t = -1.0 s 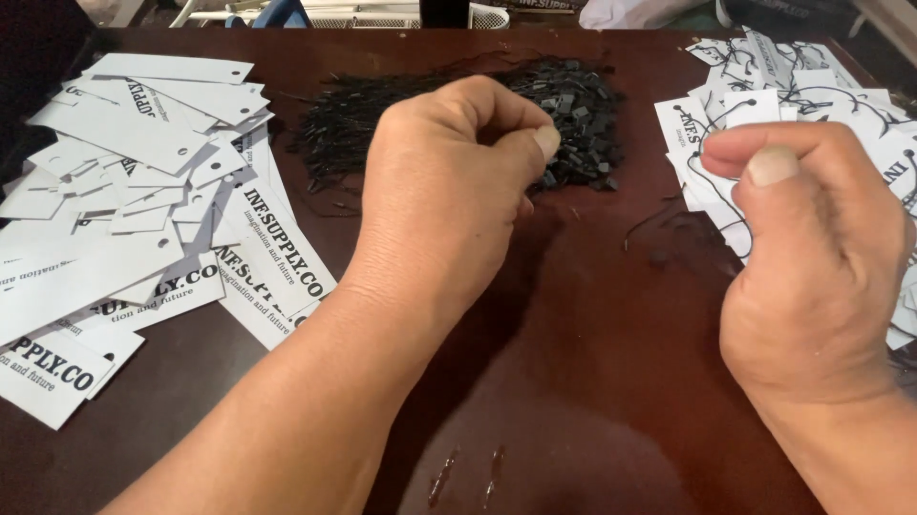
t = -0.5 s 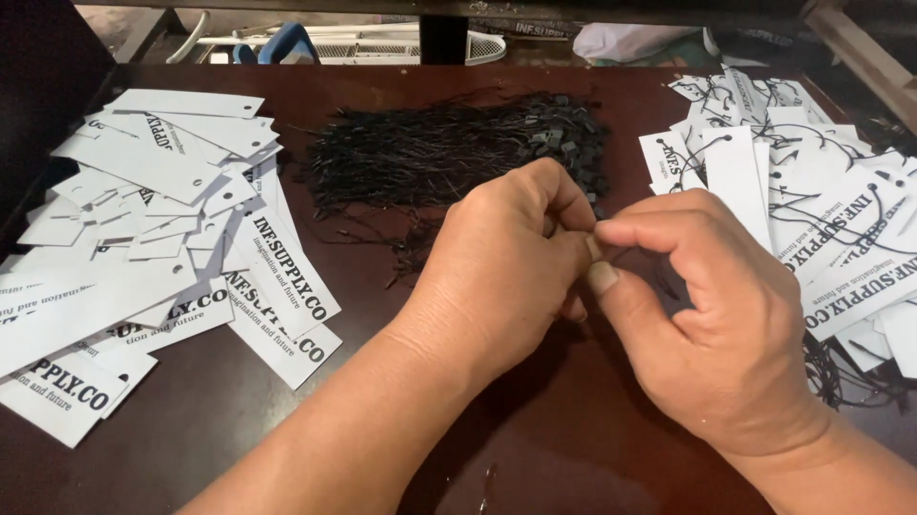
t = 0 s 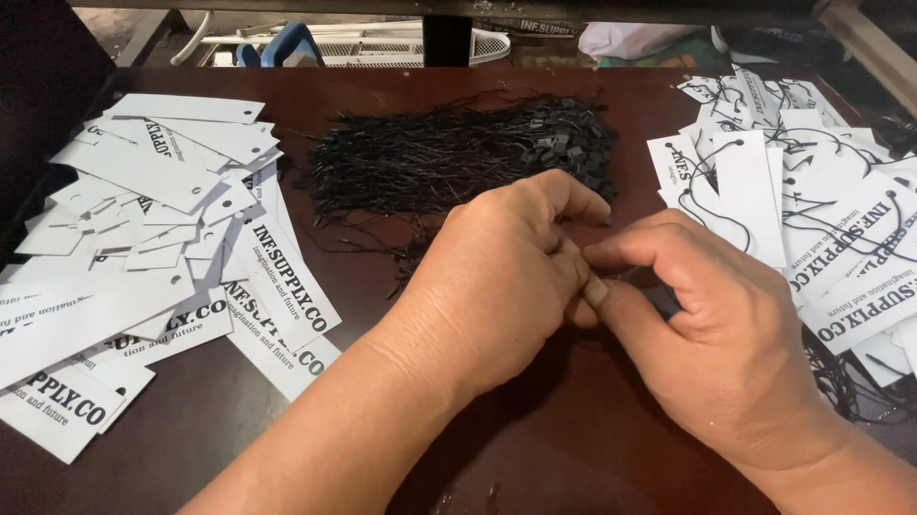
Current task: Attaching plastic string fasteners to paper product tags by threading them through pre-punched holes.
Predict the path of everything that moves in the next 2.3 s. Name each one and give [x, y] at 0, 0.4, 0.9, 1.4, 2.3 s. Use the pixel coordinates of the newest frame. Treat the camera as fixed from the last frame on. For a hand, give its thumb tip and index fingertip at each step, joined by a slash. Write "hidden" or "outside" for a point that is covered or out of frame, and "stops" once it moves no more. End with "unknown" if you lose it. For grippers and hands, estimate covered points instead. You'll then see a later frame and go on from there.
black string fastener: hidden [596, 320] [581, 327] [587, 326] [561, 329]
left hand: [569, 267]/[613, 231] [569, 261]/[595, 238] [574, 255]/[596, 209] [569, 257]/[605, 225] [302, 138]/[311, 126]
right hand: [598, 279]/[589, 267] [614, 266]/[617, 277] [593, 279]/[597, 277] [598, 285]/[605, 290] [610, 269]/[614, 285]

